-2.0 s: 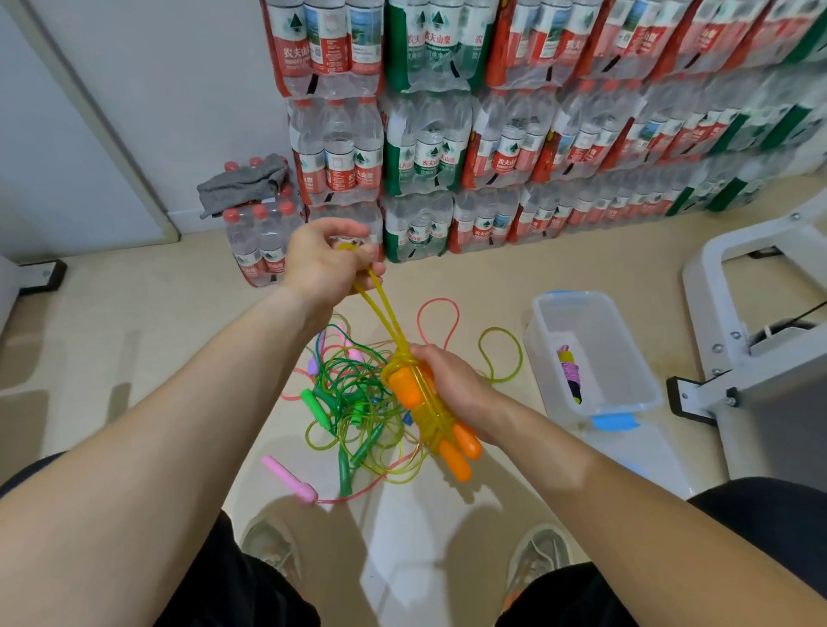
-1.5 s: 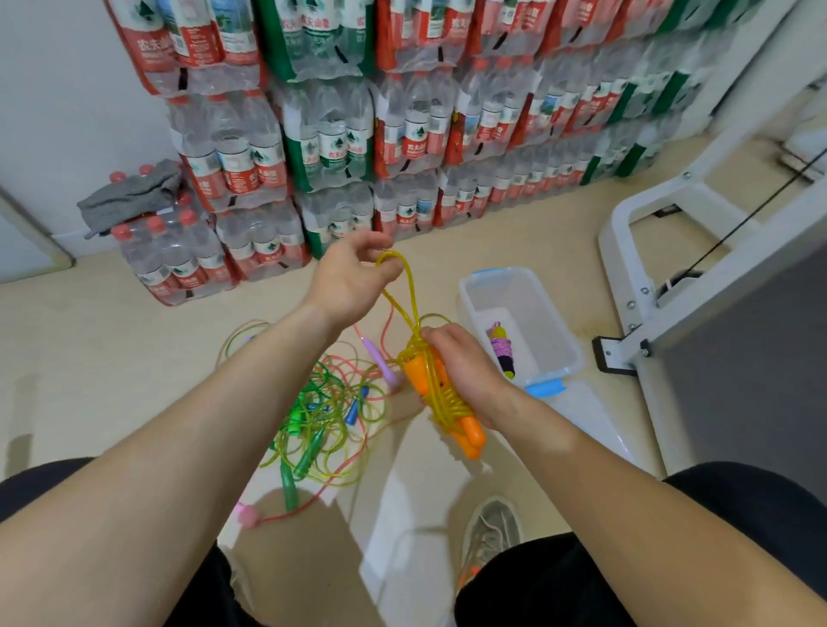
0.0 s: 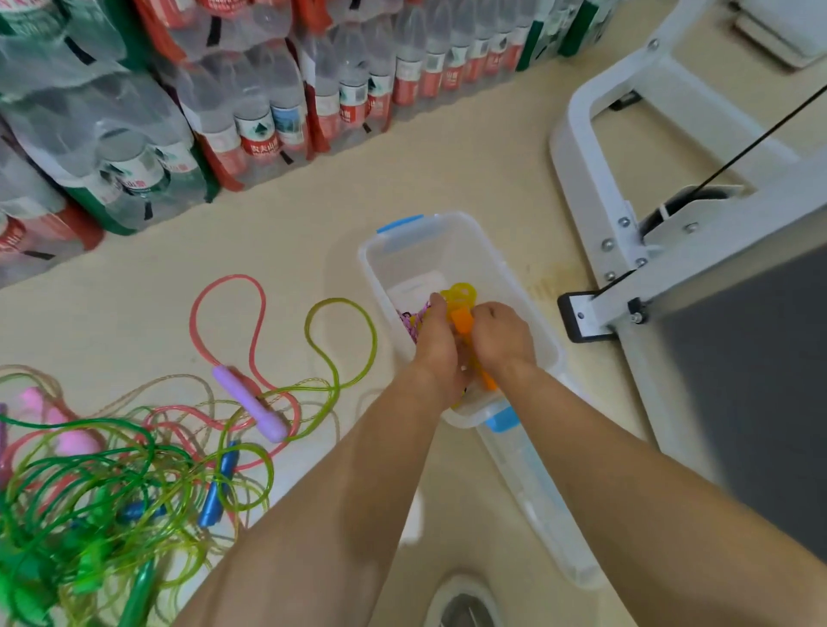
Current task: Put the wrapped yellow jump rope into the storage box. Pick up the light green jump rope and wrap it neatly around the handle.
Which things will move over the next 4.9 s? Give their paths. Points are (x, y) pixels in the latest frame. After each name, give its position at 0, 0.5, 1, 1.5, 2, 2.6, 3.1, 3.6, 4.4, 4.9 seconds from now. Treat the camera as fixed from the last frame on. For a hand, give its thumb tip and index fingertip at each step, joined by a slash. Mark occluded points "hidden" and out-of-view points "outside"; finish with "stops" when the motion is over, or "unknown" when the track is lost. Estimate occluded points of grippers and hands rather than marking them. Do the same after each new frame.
light green jump rope with purple handles: (220, 446) (220, 446) (220, 446) (239, 441) (239, 405) outside hidden hidden hidden outside
left hand: (437, 294)/(480, 321) (331, 366)/(353, 387) outside (96, 517)/(115, 524) (105, 507)/(128, 505) outside unknown
right hand: (487, 312)/(472, 327) (414, 331)/(409, 350) (221, 525)/(217, 550) (249, 433)/(270, 408) (235, 417)/(244, 404) unknown

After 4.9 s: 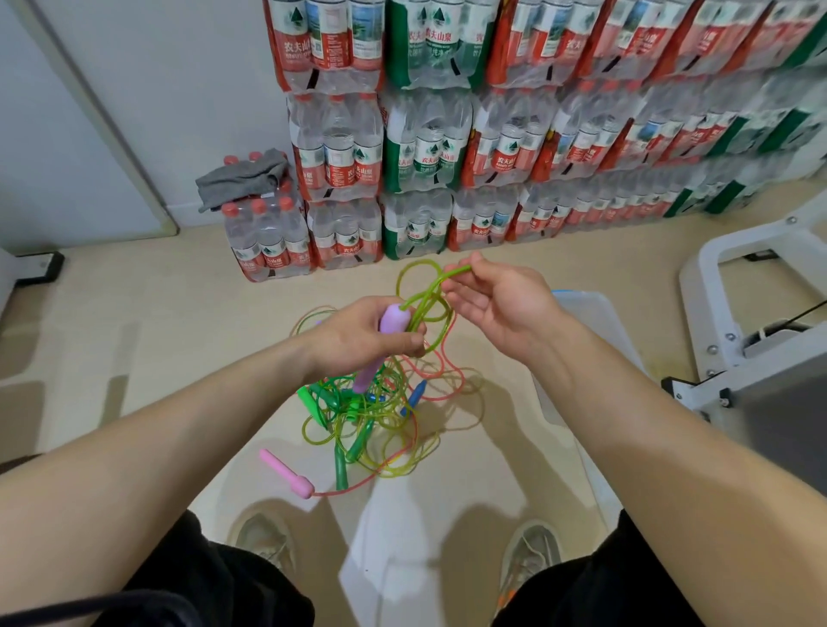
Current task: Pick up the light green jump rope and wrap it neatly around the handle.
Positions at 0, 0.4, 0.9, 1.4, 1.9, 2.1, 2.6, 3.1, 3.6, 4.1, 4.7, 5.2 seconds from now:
light green jump rope with purple handles: (403, 317) (378, 293) (336, 254) (401, 306) (349, 258) (305, 260) (399, 306) (395, 290) (381, 258) (386, 303) (426, 296) (417, 278)
left hand: (424, 337)/(411, 342) (400, 267)/(399, 274) (362, 270)/(347, 273) (415, 305)/(407, 308) (341, 238)/(346, 246) (303, 239)/(308, 246) (417, 306)/(400, 320) (400, 277)/(398, 283) (385, 226)/(385, 229) (403, 303)/(381, 302) (432, 296)/(422, 288) (442, 307)/(407, 268)
right hand: (468, 257)/(451, 270) (438, 362)/(419, 340) (434, 311)/(430, 319) (487, 247)/(470, 262) (434, 338)/(415, 404) (434, 396)/(447, 412) (458, 274)/(444, 275) (508, 271)/(483, 281) (399, 363)/(408, 368) (442, 257)/(433, 273) (483, 221)/(475, 240) (470, 226)/(461, 234)

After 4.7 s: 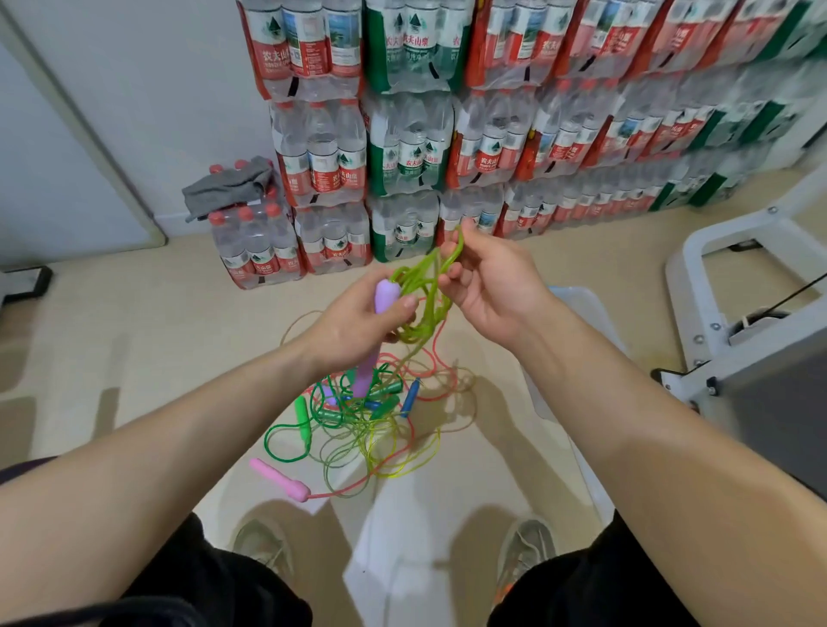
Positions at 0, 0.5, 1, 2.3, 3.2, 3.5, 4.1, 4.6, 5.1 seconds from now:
light green jump rope with purple handles: (407, 297) (397, 280) (407, 303) (400, 326) (343, 288) (324, 317) (319, 361) (344, 369) (364, 345)
left hand: (413, 297)/(404, 289) (423, 308)/(388, 270) (408, 309)/(395, 284) (399, 329)/(400, 304) (357, 281)/(343, 265) (333, 300)/(319, 285) (313, 325)/(303, 321) (302, 330)/(296, 333) (343, 273)/(367, 294)
right hand: (459, 222)/(452, 240) (446, 227)/(437, 235) (464, 223)/(444, 233) (427, 235)/(412, 262) (436, 403)/(430, 417) (368, 440)/(357, 446) (369, 406)/(364, 416) (389, 365)/(393, 384) (405, 309)/(396, 315)

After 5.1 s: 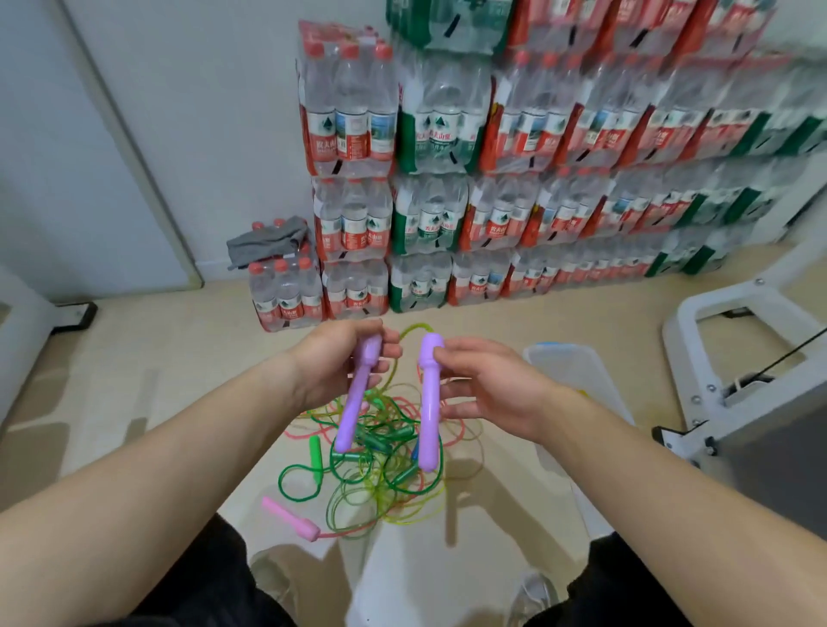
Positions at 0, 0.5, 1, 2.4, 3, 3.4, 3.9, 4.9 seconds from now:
light green jump rope with purple handles: (394, 385) (381, 425) (378, 422) (394, 403) (395, 388) (405, 394) (398, 384) (381, 405)
left hand: (378, 324)/(397, 342) (418, 367)/(417, 383) (411, 396)/(413, 398) (396, 356)/(409, 367) (392, 356)/(403, 348) (392, 352)/(404, 330) (383, 344)/(394, 315) (377, 354)/(388, 335)
right hand: (431, 356)/(423, 361) (393, 396)/(399, 403) (416, 368)/(417, 402) (432, 368)/(437, 391) (411, 381)/(417, 415) (416, 386)/(394, 369) (399, 382)/(384, 380) (433, 389)/(411, 413)

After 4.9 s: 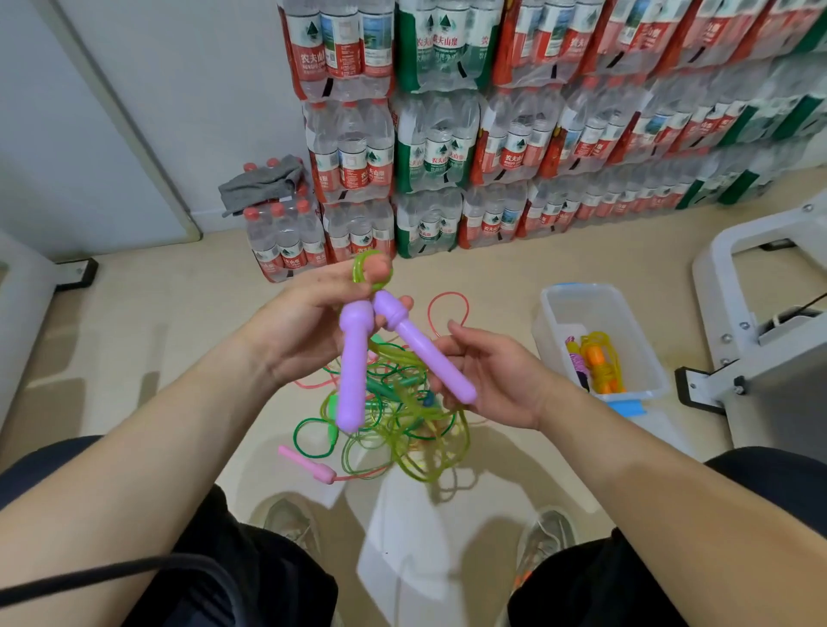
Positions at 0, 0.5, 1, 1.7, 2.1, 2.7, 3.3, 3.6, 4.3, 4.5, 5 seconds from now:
light green jump rope with purple handles: (385, 349) (395, 388) (397, 375) (388, 375) (394, 366) (399, 302) (385, 307) (392, 350) (400, 317) (390, 307) (387, 307)
left hand: (377, 292)/(389, 270) (406, 366)/(428, 323) (391, 348)/(417, 304) (403, 342)/(419, 309) (399, 321)/(413, 289) (394, 260)/(349, 256) (391, 284)/(366, 253) (402, 341)/(401, 276) (397, 309)/(392, 246) (389, 287)/(352, 237) (396, 285)/(344, 241)
right hand: (442, 331)/(418, 357) (398, 391)/(427, 415) (410, 376)/(432, 393) (410, 363)/(427, 386) (431, 345)/(424, 356) (396, 341)/(385, 280) (403, 352)/(420, 378) (424, 361)/(443, 358) (415, 338)/(398, 350) (396, 335)/(387, 358) (391, 358)/(375, 385)

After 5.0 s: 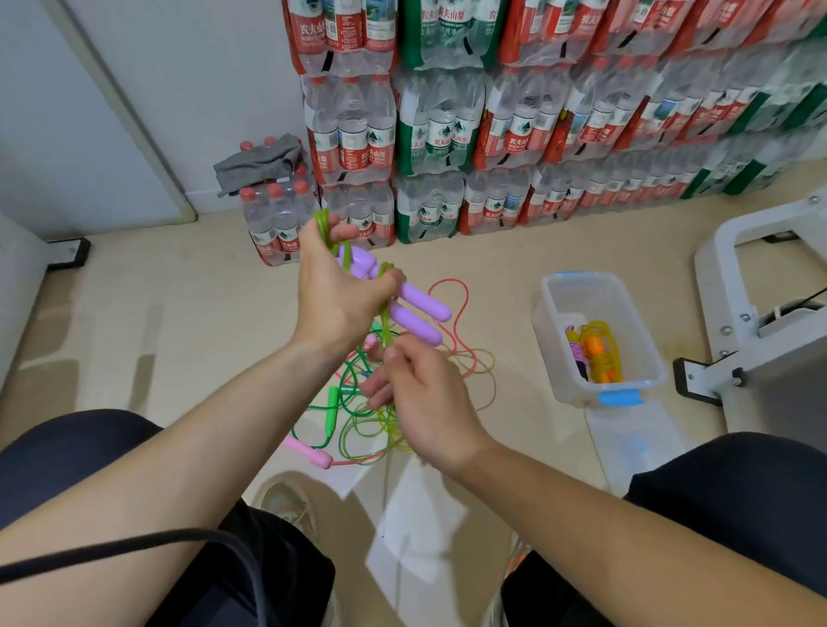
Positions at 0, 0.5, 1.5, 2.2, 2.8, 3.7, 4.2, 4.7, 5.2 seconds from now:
light green jump rope with purple handles: (388, 291) (392, 319) (396, 330) (354, 315) (396, 331) (398, 318) (409, 330) (399, 320) (397, 307)
left hand: (397, 268)/(344, 222) (399, 303)/(391, 246) (400, 302)/(383, 227) (340, 248)/(319, 235) (394, 281)/(396, 246) (390, 257)/(398, 234) (395, 287)/(419, 254) (387, 266)/(399, 248) (399, 280)/(408, 295)
right hand: (391, 343)/(375, 370) (421, 349)/(426, 350) (419, 324)/(404, 331) (361, 364)/(382, 413) (406, 301)/(376, 325) (382, 367)/(375, 376) (390, 351)/(385, 353) (419, 287)/(380, 305) (448, 291)/(431, 305)

